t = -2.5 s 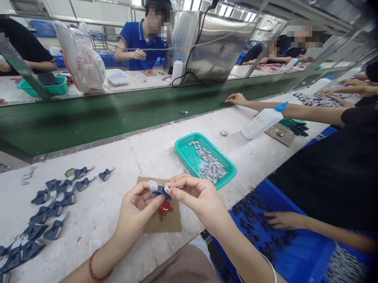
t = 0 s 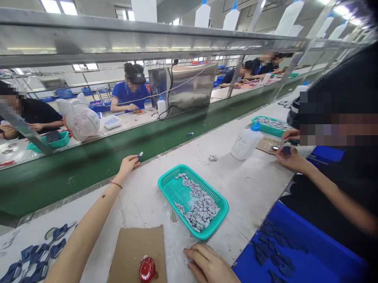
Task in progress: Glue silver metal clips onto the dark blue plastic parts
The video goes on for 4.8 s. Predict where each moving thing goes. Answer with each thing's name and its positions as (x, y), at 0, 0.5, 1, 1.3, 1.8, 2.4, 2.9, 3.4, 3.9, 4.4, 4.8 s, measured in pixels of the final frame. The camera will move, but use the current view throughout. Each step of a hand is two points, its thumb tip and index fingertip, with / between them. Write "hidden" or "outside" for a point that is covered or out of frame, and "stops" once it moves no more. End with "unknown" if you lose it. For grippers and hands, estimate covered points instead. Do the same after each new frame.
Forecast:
dark blue plastic part: (139, 157) (104, 222) (94, 239) (98, 240) (106, 245) (107, 260) (110, 258) (108, 245) (84, 232) (82, 232) (80, 231)
dark blue plastic part: (190, 134) (190, 134) (190, 134) (190, 134) (190, 134) (190, 134) (190, 134) (190, 134) (190, 134) (190, 134) (139, 157)
small silver metal clip: hidden (150, 262) (138, 267) (137, 269) (135, 264) (114, 257) (115, 261) (109, 252) hidden hidden hidden
small silver metal clip: hidden hidden hidden hidden hidden hidden hidden hidden hidden (185, 217) (185, 232)
left hand: (141, 155)/(140, 154) (107, 222)/(110, 215) (97, 237)/(104, 229) (101, 238)/(108, 229) (111, 245)/(114, 238) (116, 261)/(121, 249) (112, 262)/(122, 244) (117, 246)/(121, 238) (92, 232)/(89, 226) (110, 197)/(109, 194) (142, 155)/(140, 151)
right hand: (195, 261)/(183, 260) (153, 263)/(151, 267) (141, 265)/(139, 277) (140, 267)/(139, 278) (138, 263)/(136, 268) (113, 261)/(118, 256) (112, 262)/(118, 257) (145, 240)/(142, 237) (180, 206)/(178, 209) (186, 220)/(184, 221) (194, 255)/(189, 263)

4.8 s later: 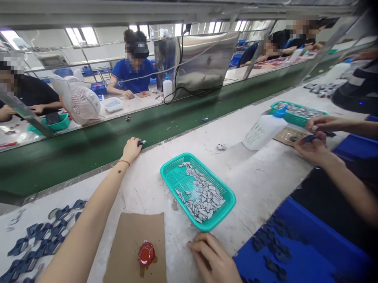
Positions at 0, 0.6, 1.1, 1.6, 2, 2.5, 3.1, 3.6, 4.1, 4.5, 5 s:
dark blue plastic part: (141, 143) (105, 204) (92, 240) (92, 238) (91, 239) (86, 251) outside (80, 277) (83, 222) hidden hidden
dark blue plastic part: (205, 119) (205, 119) (205, 119) (205, 119) (205, 119) (205, 119) (205, 119) (205, 119) (205, 119) (205, 119) (147, 143)
small silver metal clip: (188, 223) (186, 242) (135, 253) (137, 252) (134, 257) (135, 249) (103, 267) (112, 263) hidden hidden hidden
left hand: (145, 141)/(142, 137) (121, 198)/(126, 192) (116, 233)/(117, 226) (114, 232)/(118, 224) (114, 231)/(118, 224) (112, 240)/(112, 236) (107, 270)/(109, 261) (112, 266)/(123, 240) (94, 222)/(92, 209) (99, 206)/(98, 199) (152, 141)/(150, 137)
right hand: (196, 246)/(190, 252) (190, 249)/(186, 243) (139, 256)/(133, 259) (138, 251)/(135, 261) (138, 254)/(135, 265) (131, 251)/(137, 248) (98, 272)/(108, 265) (107, 271)/(118, 262) (188, 191)/(183, 188) (190, 192)/(186, 198) (190, 203)/(185, 203)

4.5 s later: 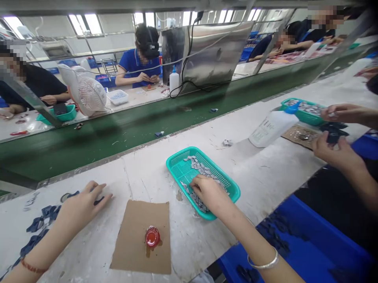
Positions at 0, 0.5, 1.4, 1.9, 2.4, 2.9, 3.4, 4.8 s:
dark blue plastic part: (159, 134) (154, 135) (83, 224) (102, 232) (101, 233) (115, 232) (125, 236) (127, 234)
small silver metal clip: hidden (193, 193) (147, 235) (142, 236) (142, 235) (144, 236) (139, 235) (123, 241)
left hand: (109, 192)/(107, 186) (159, 134)/(157, 130) (100, 216)/(105, 209) (111, 228)/(116, 219) (108, 231)/(113, 219) (116, 230)/(123, 220) (128, 238)/(129, 231) (126, 247)/(128, 222)
right hand: (195, 184)/(191, 190) (196, 193)/(191, 193) (150, 234)/(146, 234) (146, 236)/(142, 241) (145, 236)/(143, 242) (146, 236)/(143, 243) (137, 235)/(141, 234) (123, 241)/(126, 240)

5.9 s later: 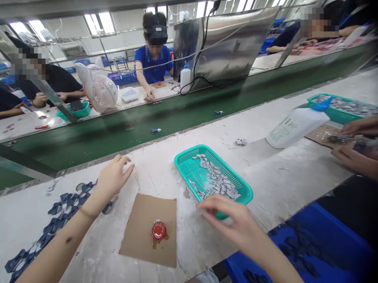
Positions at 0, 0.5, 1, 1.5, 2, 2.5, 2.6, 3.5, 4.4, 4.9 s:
dark blue plastic part: (156, 130) (149, 132) (124, 177) (113, 217) (112, 231) (115, 232) (117, 233) (108, 239) (110, 237) (100, 223)
small silver metal clip: (198, 207) (196, 217) (194, 227) (192, 236) (146, 230) (151, 228) (149, 229) (128, 233) (127, 237) hidden
left hand: (132, 164)/(131, 164) (154, 132)/(152, 129) (132, 173)/(137, 170) (128, 214)/(130, 213) (129, 231)/(130, 225) (130, 231)/(132, 225) (132, 232)/(134, 225) (128, 237)/(130, 231) (126, 240)/(136, 219) (110, 224)/(111, 213)
right hand: (203, 209)/(196, 210) (199, 239)/(190, 236) unknown

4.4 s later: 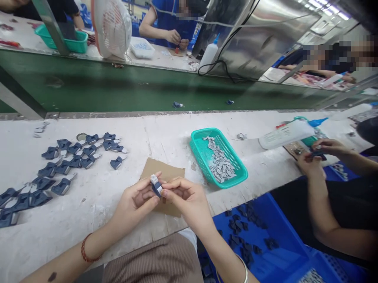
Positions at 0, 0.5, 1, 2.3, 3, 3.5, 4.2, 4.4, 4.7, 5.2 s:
dark blue plastic part: (157, 186) (128, 175) hidden (104, 181) stops
dark blue plastic part: (178, 105) (178, 105) (178, 105) (155, 176) (153, 199) (155, 202) (153, 199) (153, 200) (155, 200) (158, 198)
small silver metal clip: hidden hidden hidden (198, 197) (191, 196) (173, 186) (173, 187) (172, 189) (173, 191) (172, 192)
left hand: (161, 193)/(164, 178) (131, 179)/(128, 170) unknown
right hand: (160, 192)/(161, 191) (217, 148)/(210, 144) (218, 146)/(211, 146) (204, 202)/(198, 197) (195, 198)/(189, 195) (178, 187)/(171, 187) (179, 188)/(172, 187) (178, 191)/(171, 189) (178, 191)/(172, 191) (178, 193)/(171, 192)

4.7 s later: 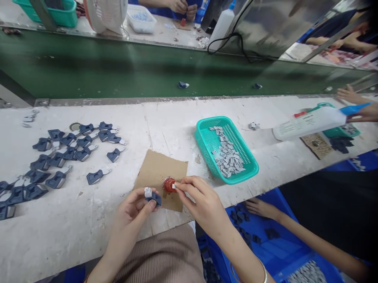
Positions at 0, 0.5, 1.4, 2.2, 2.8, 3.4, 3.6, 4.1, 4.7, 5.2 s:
dark blue plastic part: (153, 197) (157, 195) (171, 194) (140, 182) (105, 177) stops
dark blue plastic part: (184, 85) (184, 85) (184, 85) (184, 85) (184, 85) (136, 81) (127, 79) (142, 170) (153, 188) (160, 190)
small silver metal clip: (174, 186) (172, 188) (177, 194) (143, 187) hidden hidden hidden hidden hidden hidden
small silver metal clip: hidden hidden hidden hidden (223, 164) (200, 192) (200, 193) (175, 185) (171, 185) (172, 184)
left hand: (154, 197)/(155, 191) (157, 196)/(157, 189) (174, 197)/(175, 188) (151, 183)/(142, 168) (123, 150)/(119, 143) (133, 85)/(130, 85) (128, 78)/(126, 80) (132, 167)/(132, 161) (153, 190)/(153, 185) (159, 191)/(160, 184)
right hand: (180, 187)/(173, 186) (179, 189)/(172, 188) (181, 196)/(176, 197) (221, 162)/(212, 159) (226, 163)/(226, 166) (204, 192)/(202, 200) (207, 196)/(198, 196) (181, 187)/(174, 188) stops

